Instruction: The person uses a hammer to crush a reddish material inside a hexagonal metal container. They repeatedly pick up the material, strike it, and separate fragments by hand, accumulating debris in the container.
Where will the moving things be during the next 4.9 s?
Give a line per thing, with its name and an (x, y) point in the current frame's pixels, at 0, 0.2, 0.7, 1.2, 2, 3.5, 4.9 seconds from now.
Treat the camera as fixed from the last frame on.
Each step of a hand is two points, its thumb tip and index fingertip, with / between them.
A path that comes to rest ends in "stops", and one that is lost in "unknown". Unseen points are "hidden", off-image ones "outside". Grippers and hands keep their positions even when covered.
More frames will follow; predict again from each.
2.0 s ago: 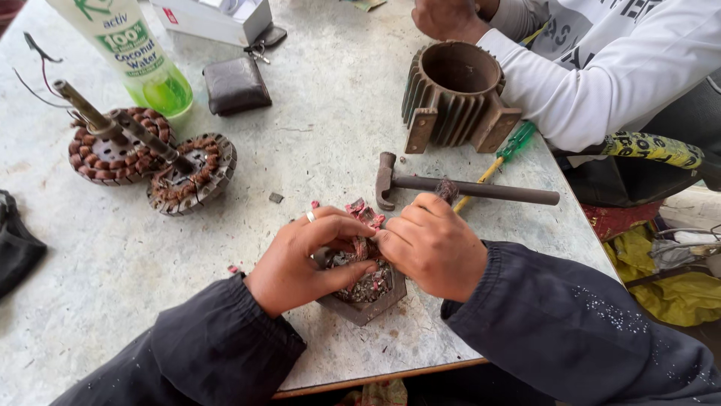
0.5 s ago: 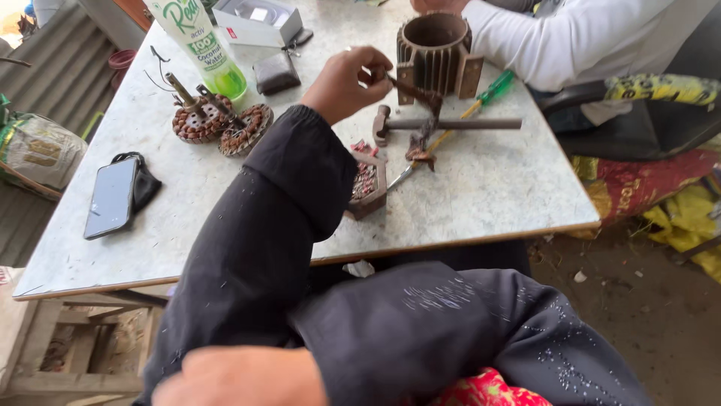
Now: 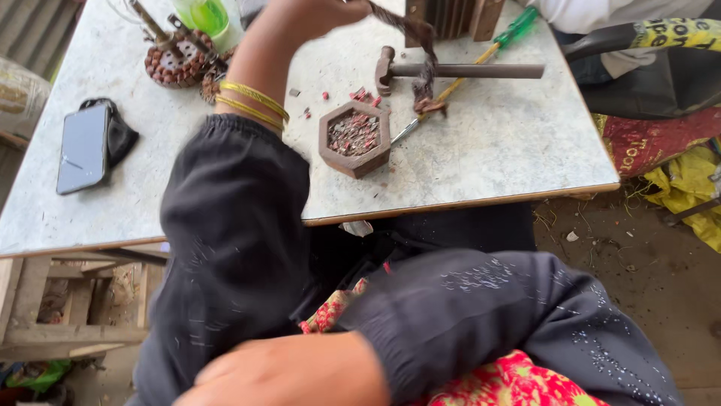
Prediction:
claw hammer: (448, 70) (448, 70) (448, 70) (448, 70) (448, 70) (441, 49) (419, 38)
twisted copper wire bundle: (424, 39) (398, 28) (404, 29) (385, 29) (348, 57) (333, 66) (356, 90)
left hand: (368, 13)/(357, 6) (362, 29)/(352, 20) (360, 36)/(353, 16) (341, 49)/(342, 10) (346, 82)/(337, 30) (349, 90)/(336, 51) (346, 93)/(355, 83)
right hand: outside/(207, 403) (311, 348)/(310, 311) (379, 200)/(366, 188) (256, 210)/(252, 146) (358, 65)/(347, 35) (440, 69)/(447, 47) (420, 62)/(423, 41)

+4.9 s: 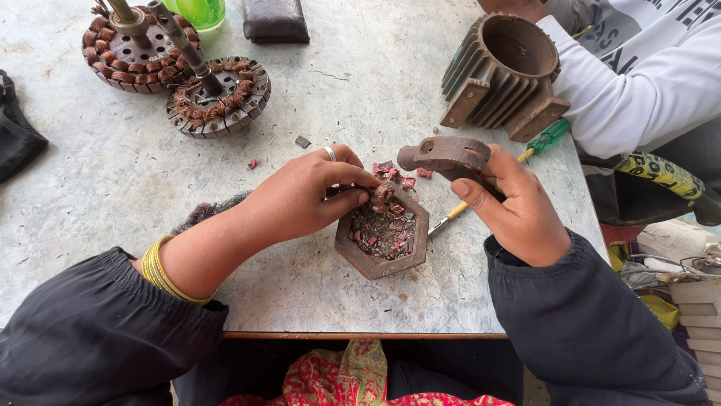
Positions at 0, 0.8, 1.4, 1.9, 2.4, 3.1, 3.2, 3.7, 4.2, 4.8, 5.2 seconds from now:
claw hammer: (467, 167) (503, 165) (429, 194) (513, 180) (455, 198) (418, 198) (442, 188) (497, 159) (412, 206) (409, 200) (430, 183)
twisted copper wire bundle: (377, 196) (380, 201) (373, 201) (373, 198) (372, 183) (369, 189) (371, 184) (373, 191) (359, 182) (364, 190) (368, 190)
left hand: (366, 199)/(376, 187) (366, 202)/(373, 192) (363, 201)/(370, 181) (354, 197)/(369, 184) (352, 186)/(363, 174) (351, 185)/(365, 174) (350, 181)/(364, 171) (348, 189)/(361, 181) (352, 183)/(363, 160) stops
right hand: (458, 186)/(458, 159) (485, 195)/(481, 169) (429, 211)/(440, 195) (460, 206)/(456, 170) (469, 221)/(467, 191) (438, 216)/(436, 190) (448, 210)/(438, 174) (482, 196)/(473, 169) (441, 232)/(425, 202) (423, 224)/(409, 191) (448, 210)/(447, 194)

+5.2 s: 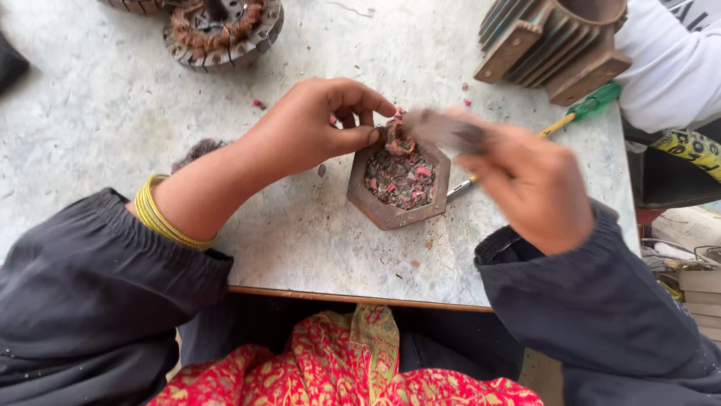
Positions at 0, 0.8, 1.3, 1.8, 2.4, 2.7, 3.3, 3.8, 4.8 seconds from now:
claw hammer: (464, 135) (548, 120) (524, 133) (551, 133) (551, 133) (551, 133) (551, 133) (551, 133) (521, 119)
twisted copper wire bundle: (394, 138) (404, 137) (392, 112) (415, 134) (415, 137) (424, 124) (423, 144) (413, 134) (406, 124)
left hand: (380, 132)/(397, 107) (375, 137)/(395, 119) (383, 128)/(397, 102) (393, 137)/(416, 122) (409, 160)/(410, 133) (412, 148)/(400, 137) (414, 153)/(401, 143) (413, 149)/(404, 127) (401, 139)/(416, 113)
right hand: (481, 168)/(481, 150) (485, 142)/(485, 106) (468, 121)/(465, 88) (432, 150)/(436, 131) (442, 134)/(432, 131) (430, 152)/(444, 105) (434, 165)/(415, 122) (432, 160)/(442, 140) (496, 128)/(507, 105)

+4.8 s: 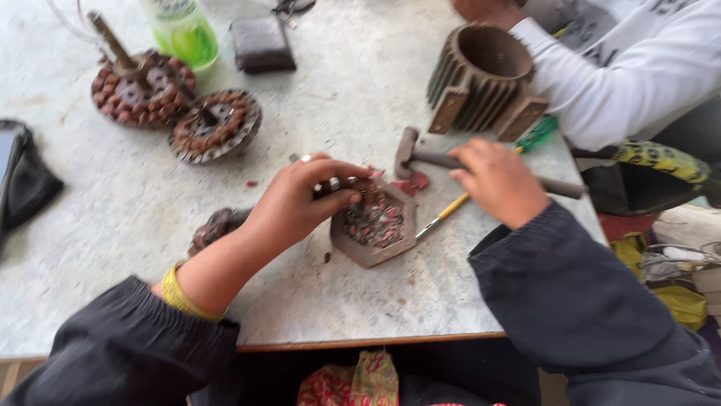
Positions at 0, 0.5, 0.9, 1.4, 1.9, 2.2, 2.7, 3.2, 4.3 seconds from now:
claw hammer: (467, 165) (455, 132) (475, 128) (407, 179) (432, 167) (431, 165) (427, 175) (417, 172) (418, 176)
twisted copper wire bundle: (363, 187) (365, 187) (360, 187) (359, 189) (358, 196) (357, 173) (356, 174) (357, 188) (361, 186)
left hand: (360, 200)/(370, 176) (358, 191)/(360, 174) (357, 190)/(358, 174) (355, 190)/(353, 176) (357, 203)/(373, 177) (349, 176)/(352, 162) (347, 170)/(341, 159) (351, 182)/(350, 179) (347, 191)/(353, 178)
right hand: (450, 174)/(455, 154) (474, 182)/(472, 132) (474, 182)/(476, 143) (433, 207)/(417, 164) (442, 193)/(434, 158) (441, 191)/(433, 154) (440, 201)/(439, 158) (433, 202)/(427, 164) (424, 209)/(421, 160)

